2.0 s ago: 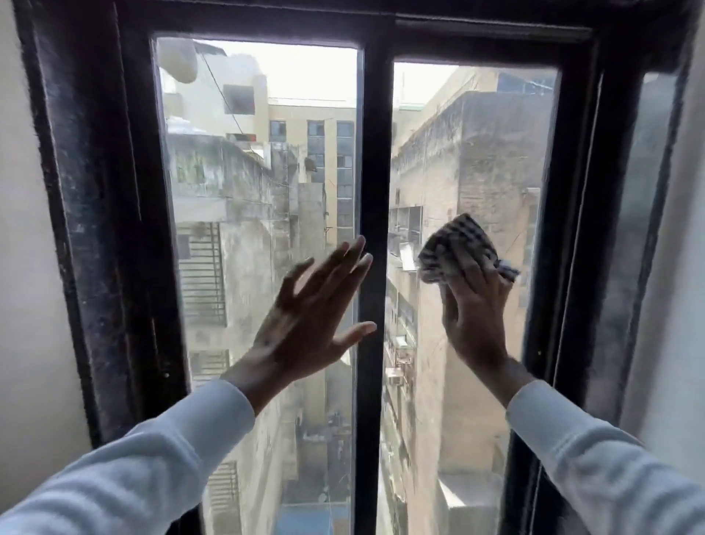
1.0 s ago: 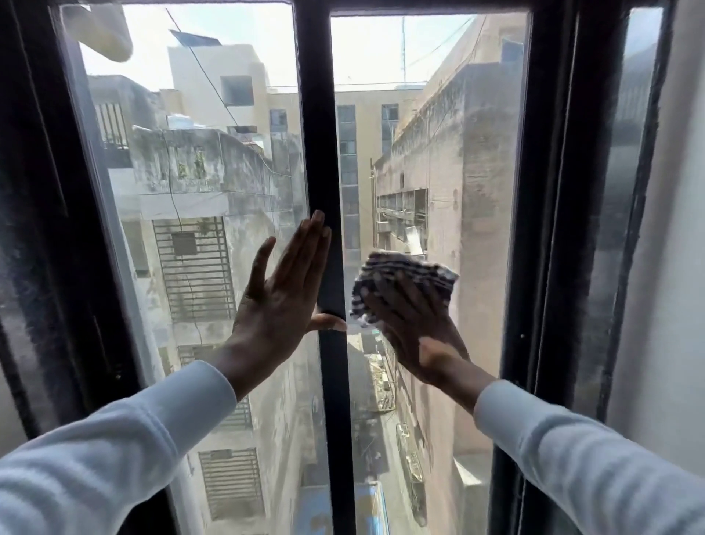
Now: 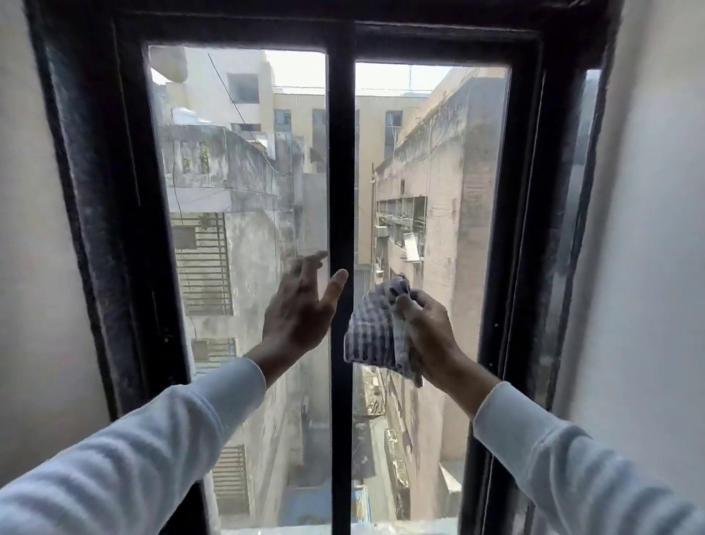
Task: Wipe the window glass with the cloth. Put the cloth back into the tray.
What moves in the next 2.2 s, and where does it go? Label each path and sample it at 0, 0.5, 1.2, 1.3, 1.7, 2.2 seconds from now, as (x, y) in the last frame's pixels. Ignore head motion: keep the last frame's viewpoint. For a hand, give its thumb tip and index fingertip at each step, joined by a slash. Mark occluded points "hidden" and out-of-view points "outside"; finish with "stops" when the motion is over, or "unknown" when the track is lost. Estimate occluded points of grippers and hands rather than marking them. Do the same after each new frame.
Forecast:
checkered cloth: (381, 329) (300, 291) outside outside outside outside
left hand: (345, 272)/(325, 252) (241, 232)/(254, 240) (389, 457)/(388, 463) outside outside outside
right hand: (390, 298)/(381, 301) (337, 268)/(330, 275) outside outside outside outside

